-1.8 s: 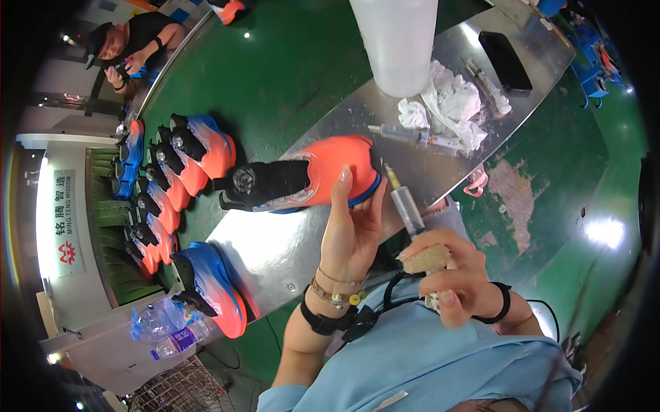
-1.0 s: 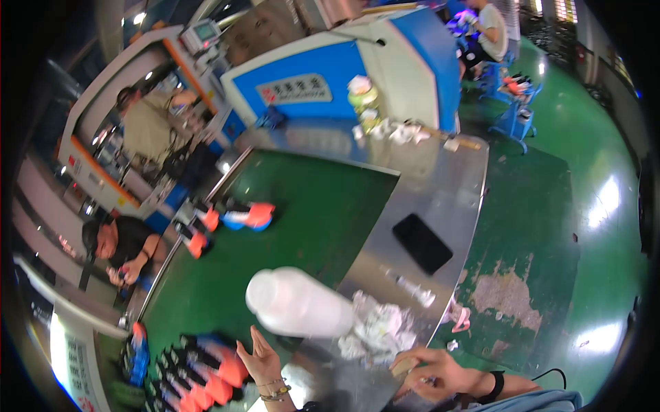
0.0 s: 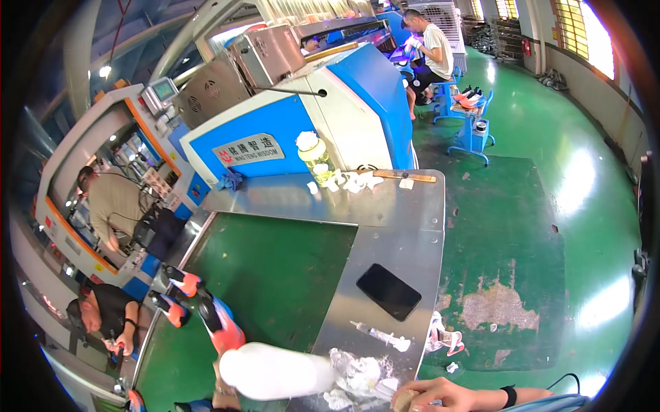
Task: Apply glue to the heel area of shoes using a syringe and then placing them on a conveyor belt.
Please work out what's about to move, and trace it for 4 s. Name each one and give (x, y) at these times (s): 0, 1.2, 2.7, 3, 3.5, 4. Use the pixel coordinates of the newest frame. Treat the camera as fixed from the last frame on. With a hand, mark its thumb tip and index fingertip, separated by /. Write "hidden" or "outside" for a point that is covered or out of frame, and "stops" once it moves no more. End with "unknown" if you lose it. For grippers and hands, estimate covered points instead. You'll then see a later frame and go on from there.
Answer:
orange and blue sneaker: (221, 324) hidden outside outside outside outside
glue syringe with tan block and tissue wad: (400, 397) outside outside outside outside outside
left hand: (210, 345)/(214, 345) outside outside outside outside outside

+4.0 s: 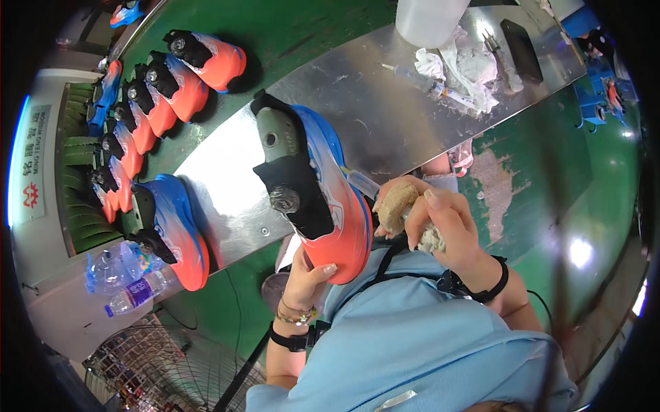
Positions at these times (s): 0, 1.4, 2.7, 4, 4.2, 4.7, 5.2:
orange and blue sneaker: (315, 191) (312, 103) (242, 33) (218, 44) stops
orange and blue sneaker: hidden hidden hidden outside outside (200, 281) (331, 196)
glue syringe with tan block and tissue wad: (365, 185) (438, 158) (505, 86) (503, 120) (515, 118) (466, 115) (488, 185)
left hand: (334, 267)/(333, 235) (368, 105)/(388, 95) (252, 50)/(263, 47) outside (260, 41)/(270, 39) (213, 268)/(214, 256) (374, 193)/(330, 91)
right hand: (429, 191)/(415, 247) (481, 270)/(447, 268) (536, 161)/(489, 164) (536, 136)/(522, 140) (531, 146)/(519, 155) (490, 127)/(468, 141) (637, 248)/(551, 310)

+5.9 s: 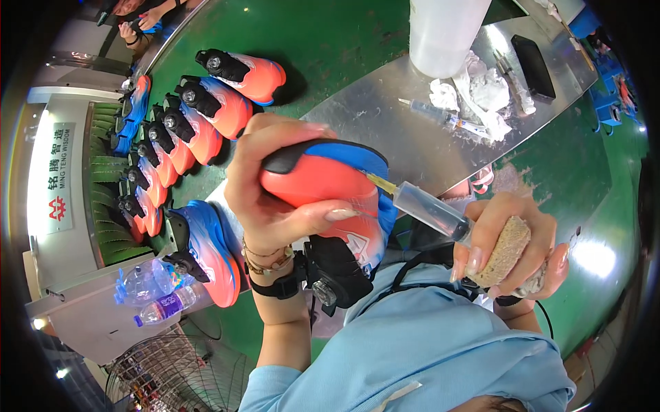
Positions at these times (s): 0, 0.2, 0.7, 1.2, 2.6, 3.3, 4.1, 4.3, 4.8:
orange and blue sneaker: (335, 211) (323, 196) (304, 187) (301, 190) (339, 230) (338, 196) (323, 155) (329, 149) (325, 155)
glue syringe with tan block and tissue wad: (433, 212) (409, 207) (387, 214) (402, 221) (395, 217) (467, 206) (437, 184) (437, 186) (463, 183)
left hand: (358, 212)/(307, 125) (312, 201)/(233, 124) (224, 146)/(167, 129) (216, 135)/(172, 130) (374, 284)/(374, 248) (408, 208)/(407, 175) (384, 145)/(396, 135) (381, 143)/(395, 134) (380, 146)/(390, 136)
right hand: (589, 249)/(494, 300) (548, 226)/(476, 285) (476, 208)/(443, 268) (476, 226)/(446, 271) (466, 206)/(443, 260) (563, 259)/(490, 289) (464, 276)/(442, 268) (461, 280)/(441, 270) (474, 283)/(456, 270)

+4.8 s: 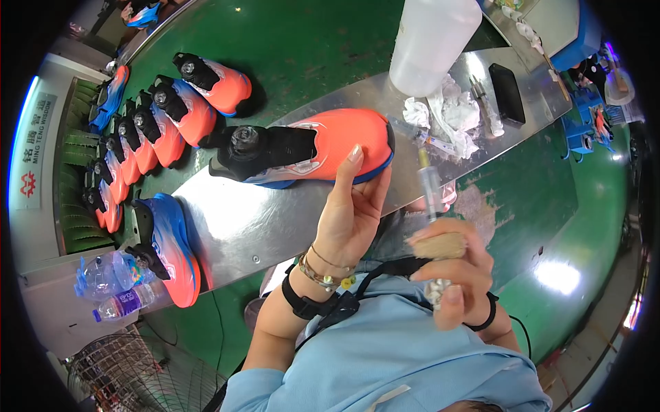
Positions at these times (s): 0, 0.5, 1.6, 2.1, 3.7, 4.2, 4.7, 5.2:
orange and blue sneaker: (306, 149) (297, 208) (232, 61) stops
orange and blue sneaker: hidden hidden hidden outside (306, 208) (209, 296) (196, 317) (213, 255)
glue syringe with tan block and tissue wad: (431, 192) (444, 160) (445, 152) (443, 134) (429, 141) (449, 157) (313, 288) (308, 249)
left hand: (352, 154)/(362, 145) (331, 271)/(326, 247) (239, 196)/(244, 185) (256, 220)/(226, 202) (227, 130)/(232, 126) (167, 218)/(162, 204) (250, 267)/(215, 203) (229, 250)/(203, 174)
right hand: (440, 285)/(422, 274) (453, 234)/(436, 227) (441, 196)/(440, 193) (441, 149)/(439, 149) (425, 163)/(419, 166) (459, 161)/(443, 168) (568, 342)/(395, 409) (531, 291)/(387, 361)

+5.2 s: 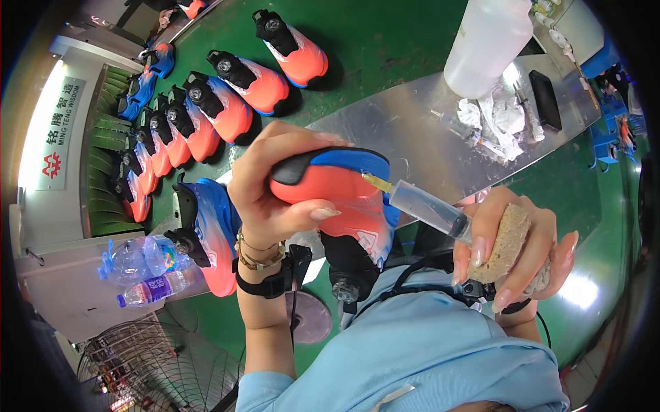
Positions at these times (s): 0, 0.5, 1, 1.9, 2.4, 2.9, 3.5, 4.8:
orange and blue sneaker: (345, 211) (339, 171) (353, 157) (336, 202) (373, 211) (392, 182) (399, 153) (532, 80)
glue syringe with tan block and tissue wad: (430, 211) (398, 193) (411, 210) (393, 179) (403, 203) (456, 203) (479, 174) (491, 138)
left hand: (345, 213)/(318, 135) (253, 147)/(255, 108) (226, 118)/(245, 102) (267, 259)/(280, 256) (355, 278)/(360, 257) (394, 238)/(399, 197) (418, 182)/(416, 153) (384, 166)/(396, 152)
right hand: (596, 232)/(501, 308) (500, 188)/(453, 258) (482, 207)/(448, 260) (442, 177)/(420, 225) (463, 190)/(441, 244) (533, 212)/(497, 270) (544, 214)/(495, 252) (500, 204)/(484, 210)

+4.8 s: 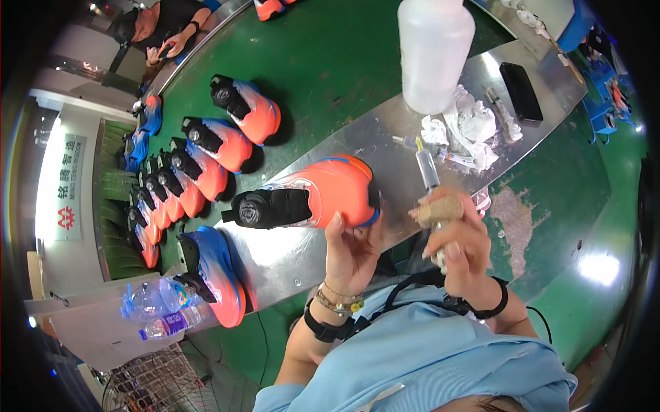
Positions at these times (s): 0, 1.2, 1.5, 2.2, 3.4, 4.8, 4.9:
orange and blue sneaker: (307, 196) (315, 208) (316, 209) (318, 212) (323, 195) (313, 211) (316, 185)
glue syringe with tan block and tissue wad: (429, 172) (411, 173) (403, 171) (450, 160) (412, 224) (468, 145) (466, 151)
left hand: (332, 213)/(352, 192) (337, 233)/(356, 214) (333, 233)/(356, 214) (341, 240)/(359, 217) (366, 209)/(372, 186) (321, 262)/(322, 245) (317, 231)/(319, 218)
right hand: (439, 246)/(429, 249) (401, 233)/(408, 199) (392, 243)/(401, 204) (435, 189)/(448, 166) (443, 334)/(416, 296) (480, 153)/(464, 159) (476, 159)/(462, 165)

